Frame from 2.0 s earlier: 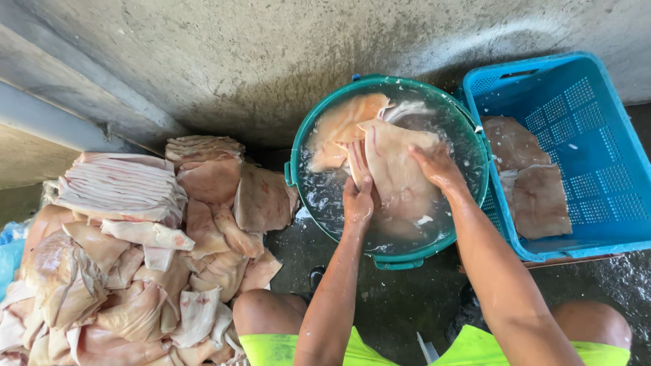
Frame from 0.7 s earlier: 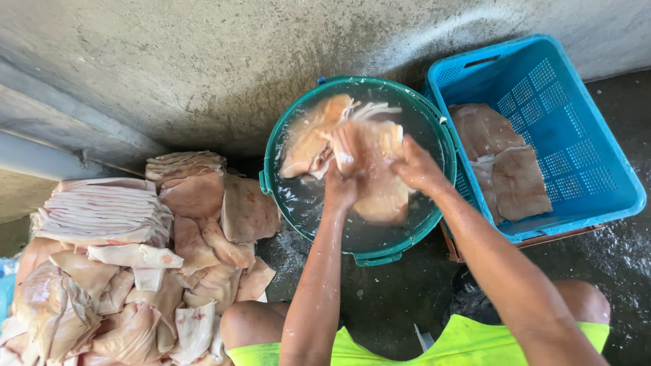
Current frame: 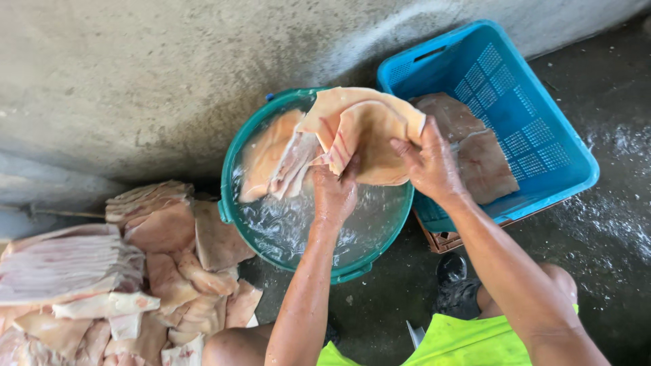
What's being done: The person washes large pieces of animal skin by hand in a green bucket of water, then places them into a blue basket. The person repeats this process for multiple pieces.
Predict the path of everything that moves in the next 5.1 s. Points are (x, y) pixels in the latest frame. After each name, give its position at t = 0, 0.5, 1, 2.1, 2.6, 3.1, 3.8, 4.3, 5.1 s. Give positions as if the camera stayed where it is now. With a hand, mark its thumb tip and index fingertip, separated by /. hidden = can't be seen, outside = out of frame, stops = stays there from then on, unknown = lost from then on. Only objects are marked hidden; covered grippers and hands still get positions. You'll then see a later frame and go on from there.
bunch of pale skin sheets: (366, 132) (492, 108) (441, 139) (429, 134) stops
peach-colored skin piece: (267, 155) (267, 155) (267, 155) (267, 155) (267, 155) (263, 151) (308, 171) (322, 185) (325, 204)
left hand: (356, 157)/(349, 142) (481, 129)/(467, 108) (446, 146)/(419, 135) (470, 126)/(471, 83) (303, 191)/(278, 159) (279, 206)/(255, 182) (299, 196)/(270, 183) (309, 198)/(296, 183) (289, 190)/(294, 184)
right hand: (394, 143)/(405, 122) (531, 110)/(551, 99) (466, 130)/(477, 126) (479, 112)/(479, 94) (327, 169)/(326, 146) (255, 123)/(280, 88) (337, 161)/(338, 148) (327, 182)/(323, 174) (310, 205)/(295, 188)

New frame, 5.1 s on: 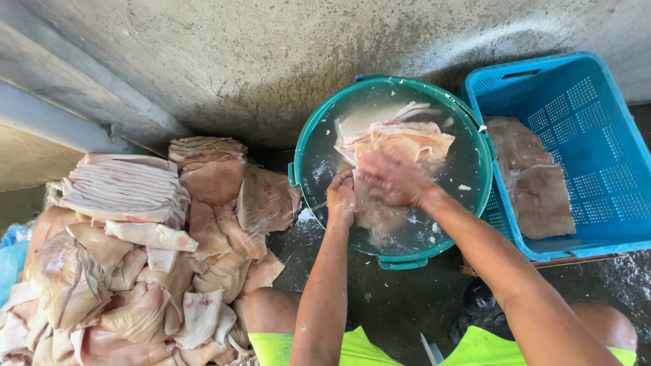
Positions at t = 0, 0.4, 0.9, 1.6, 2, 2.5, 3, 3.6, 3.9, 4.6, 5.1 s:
peach-colored skin piece: (381, 198) (385, 191) (376, 190) (385, 163) (382, 164) (375, 175) (373, 146) (361, 177) (369, 177) (354, 177) (353, 184)
skin piece with red marks: (422, 144) (422, 144) (422, 144) (422, 144) (422, 144) (422, 144) (422, 144) (412, 157) (414, 151) (423, 149) (375, 158)
left hand: (350, 175)/(355, 171) (365, 178)/(363, 172) (368, 174)/(368, 167) (346, 183)/(353, 174) (345, 194)/(347, 186) (338, 195)/(339, 186) (333, 168)/(336, 156) (349, 181)/(349, 176) (359, 183)/(366, 181) (342, 178)/(343, 170) (333, 175)/(337, 169)
right hand: (369, 195)/(358, 174) (393, 162)/(403, 133) (384, 184)/(400, 134) (381, 203)/(384, 178) (357, 194)/(346, 171) (359, 169)/(357, 143) (391, 189)/(376, 161) (403, 156)/(414, 119) (410, 170)/(423, 141) (451, 154)/(432, 136) (388, 145)/(399, 121)

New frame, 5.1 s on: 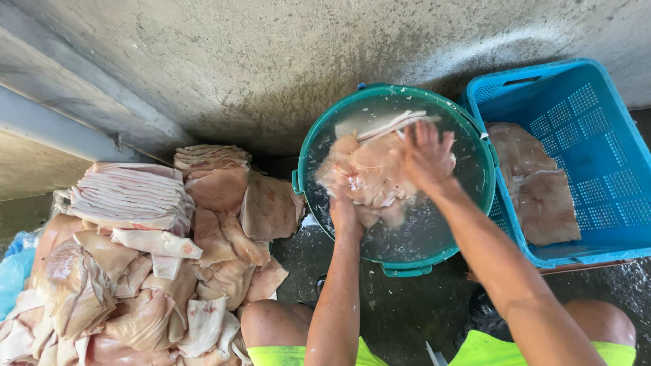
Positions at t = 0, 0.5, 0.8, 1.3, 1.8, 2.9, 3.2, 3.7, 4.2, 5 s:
peach-colored skin piece: (358, 191) (331, 174) (342, 184) (334, 177) (355, 188) (324, 186) (327, 182) (357, 189) (340, 192) (334, 195)
skin piece with red marks: (381, 168) (376, 168) (387, 158) (378, 172) (361, 126) (358, 180) (368, 171) (377, 139) (365, 174) (357, 177)
squarish pale skin piece: hidden (413, 165) (413, 165) (413, 165) (413, 165) (413, 165) (413, 165) (417, 169) (419, 171) (431, 138)
left hand: (339, 183)/(342, 177) (334, 187)/(345, 189) (336, 192)/(344, 188) (331, 190)/(338, 185) (325, 191)/(342, 181) (332, 196)/(348, 188) (339, 192)/(351, 190) (332, 191)/(351, 184) (359, 194)/(350, 190) (350, 193)/(349, 192)
right hand: (394, 153)/(405, 129) (347, 192)/(337, 167) (361, 162)/(363, 145) (383, 158)/(393, 135) (373, 179)/(371, 164) (348, 196)/(349, 160) (355, 206)/(364, 164) (396, 138)/(386, 126) (427, 180)/(439, 153) (443, 125)/(445, 95)

